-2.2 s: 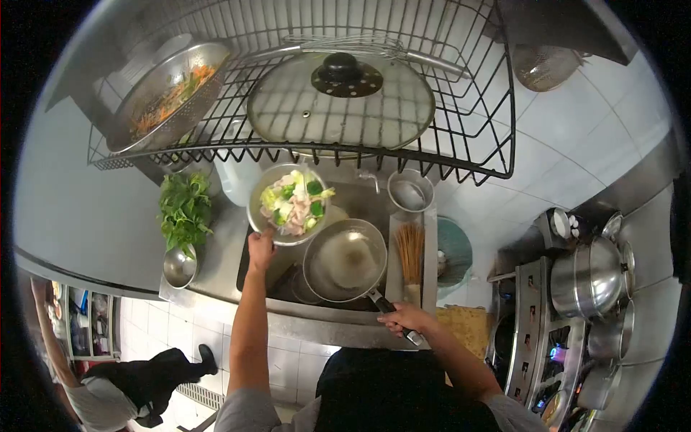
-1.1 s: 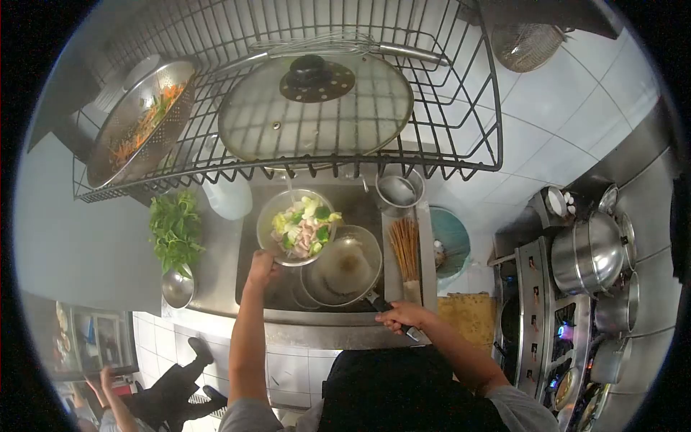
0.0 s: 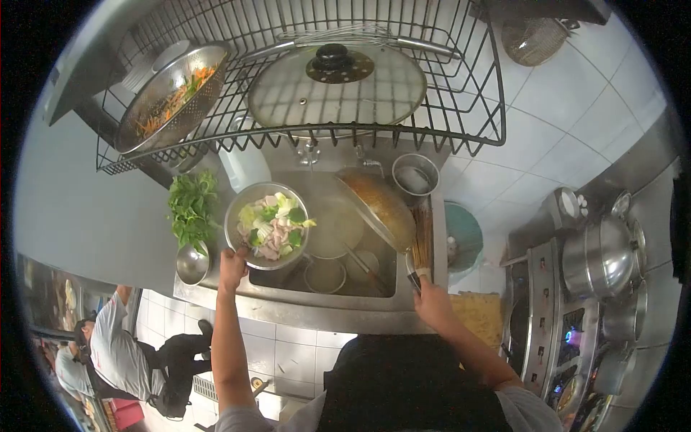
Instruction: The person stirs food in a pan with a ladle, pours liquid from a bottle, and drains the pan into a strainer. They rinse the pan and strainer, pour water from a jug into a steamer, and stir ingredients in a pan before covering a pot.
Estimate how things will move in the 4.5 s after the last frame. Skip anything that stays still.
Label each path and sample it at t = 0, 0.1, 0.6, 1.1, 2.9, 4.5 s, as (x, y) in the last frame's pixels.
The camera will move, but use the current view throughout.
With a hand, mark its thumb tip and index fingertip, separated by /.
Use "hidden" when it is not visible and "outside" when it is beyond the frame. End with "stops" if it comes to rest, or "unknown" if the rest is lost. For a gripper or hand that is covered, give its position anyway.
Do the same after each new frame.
perforated steel colander bowl: (267, 225) (267, 225) (299, 218) (272, 203) hidden (124, 97)
frying pan with black handle: (376, 211) (378, 212) (315, 238) (333, 246) (542, 317) (572, 327)
left hand: (243, 248)/(243, 260) (243, 248)/(243, 261) (278, 243)/(276, 237) (238, 232)/(232, 232) (257, 177)/(261, 187) (100, 142)/(97, 132)
right hand: (416, 294)/(422, 283) (416, 295)/(422, 285) (369, 308)/(375, 306) (402, 319)/(405, 317) (513, 341)/(510, 346) (278, 260)/(284, 252)

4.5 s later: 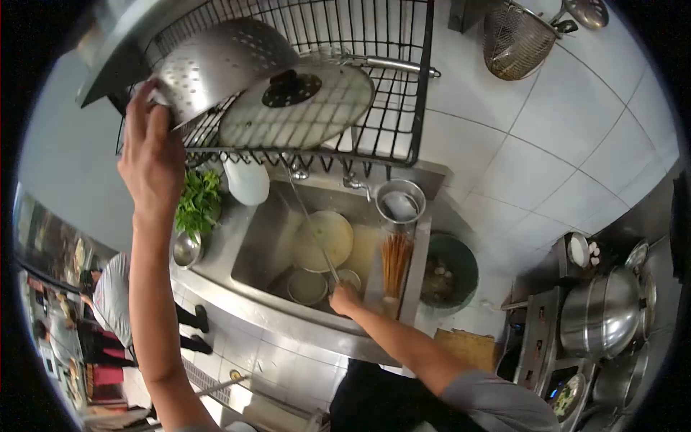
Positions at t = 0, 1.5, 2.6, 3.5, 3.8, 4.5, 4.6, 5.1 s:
frying pan with black handle: (568, 395) (568, 395) (563, 400) (588, 409) stops
long steel ladle: (321, 243) (577, 407) hidden hidden hidden hidden hidden hidden
left hand: (164, 121)/(163, 106) (494, 268)/(491, 252) (554, 404)/(552, 400) (586, 411)/(586, 408) (586, 409)/(586, 407) (582, 408)/(582, 406) stops
right hand: (333, 296)/(340, 288) outside unknown

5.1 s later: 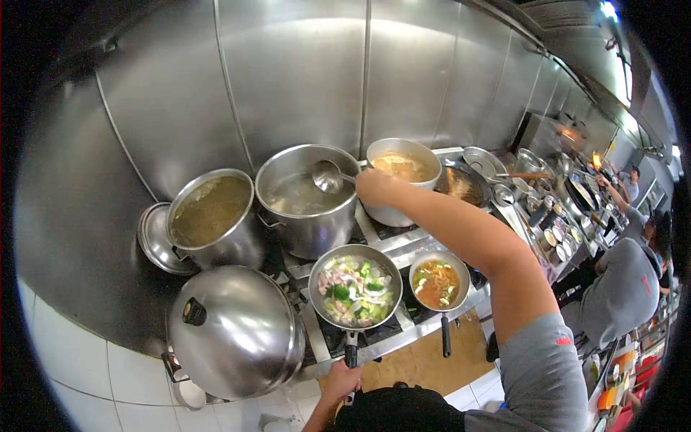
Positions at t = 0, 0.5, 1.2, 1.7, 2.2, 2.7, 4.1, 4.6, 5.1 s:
frying pan with black handle: (355, 286) (353, 282) (366, 278) (369, 293) (362, 292) (357, 288) (364, 310) stops
long steel ladle: (343, 178) (340, 196) (430, 229) (429, 286) (368, 185) (331, 197) (418, 311) (407, 214) (329, 186)
left hand: (363, 367)/(359, 373) (360, 364)/(356, 373) (367, 356)/(363, 365) (371, 371)/(366, 380) (364, 372)/(359, 376) (362, 370)/(356, 378) (374, 374)/(370, 377) (370, 373)/(366, 376) (340, 393)/(342, 388)
right hand: (367, 195)/(367, 191) (367, 196)/(373, 204) (481, 226)/(494, 233) (483, 321)/(479, 307) (422, 212)/(422, 211) (366, 204)/(373, 205) (462, 340)/(459, 330) (479, 259)/(468, 246) (356, 194)/(362, 193)

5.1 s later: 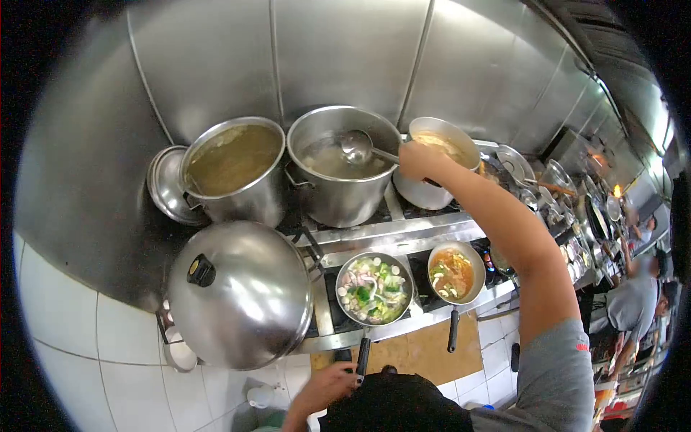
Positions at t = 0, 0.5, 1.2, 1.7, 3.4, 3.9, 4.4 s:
long steel ladle: (376, 152) (385, 158) (458, 258) (443, 302) outside (367, 427) outside
domed steel steamer lid: (238, 294) (244, 295) (201, 284) (178, 218) (272, 159) stops
left hand: (352, 378)/(353, 372) (207, 271)/(199, 255) (150, 245)/(149, 247) (145, 139)/(140, 144) unknown
right hand: (404, 167)/(410, 166) (426, 152)/(427, 164) (518, 261)/(509, 260) (470, 333)/(471, 327) (418, 431)/(420, 426) (417, 428)/(419, 426) outside

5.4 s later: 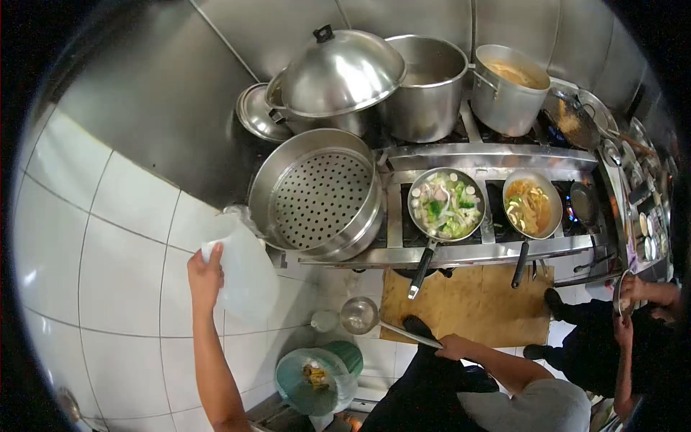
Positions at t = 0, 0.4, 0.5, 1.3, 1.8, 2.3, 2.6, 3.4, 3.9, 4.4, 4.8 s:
long steel ladle: (397, 329) (394, 326) (393, 326) (391, 329) (392, 329) (391, 336) (385, 342) (370, 391) (390, 394) (415, 368) (442, 335)
white plastic jug: (244, 270) (250, 264) (251, 265) (244, 263) (245, 252) (191, 221) (185, 317) outside outside hidden hidden
left hand: (217, 244)/(217, 260) (254, 227)/(238, 243) (256, 229)/(238, 245) (263, 226)/(239, 235) (273, 225)/(251, 226) (255, 208)/(251, 203) (219, 258)/(208, 263) outside outside unknown
right hand: (435, 355)/(443, 349) (432, 349)/(442, 344) (432, 347)/(441, 343) (433, 349)/(438, 344) (433, 351)/(439, 346) (433, 357)/(438, 351) (430, 359)/(436, 352) (411, 393)/(417, 391) (430, 405)/(438, 401) unknown

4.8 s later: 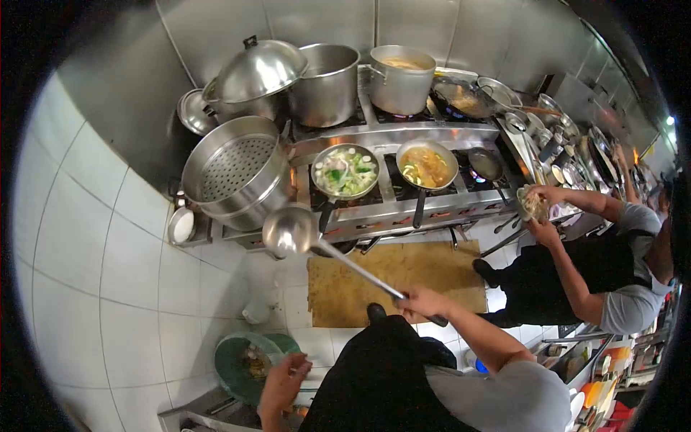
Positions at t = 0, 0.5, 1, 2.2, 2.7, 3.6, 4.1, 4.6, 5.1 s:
long steel ladle: (348, 262) (384, 218) (453, 361) (552, 352) (563, 318) (592, 280) (588, 258) (591, 255) (590, 235)
small metal seasoning spoon: hidden hidden hidden hidden hidden hidden (606, 207) (585, 196) (588, 191)
left hand: (306, 365)/(302, 358) (500, 302)/(526, 241) outside/(590, 410) (550, 357)/(550, 355) (560, 321)/(560, 320) (589, 281)/(588, 282) (588, 263)/(588, 266) (600, 271)/(599, 276) (601, 251)/(601, 254)
right hand: (398, 304)/(397, 305) (408, 264)/(412, 262) (435, 388)/(431, 392) (567, 399)/(563, 393) (608, 394)/(605, 389) (633, 286)/(630, 282) (615, 244)/(614, 237) (577, 210)/(575, 204) (581, 191)/(577, 195)

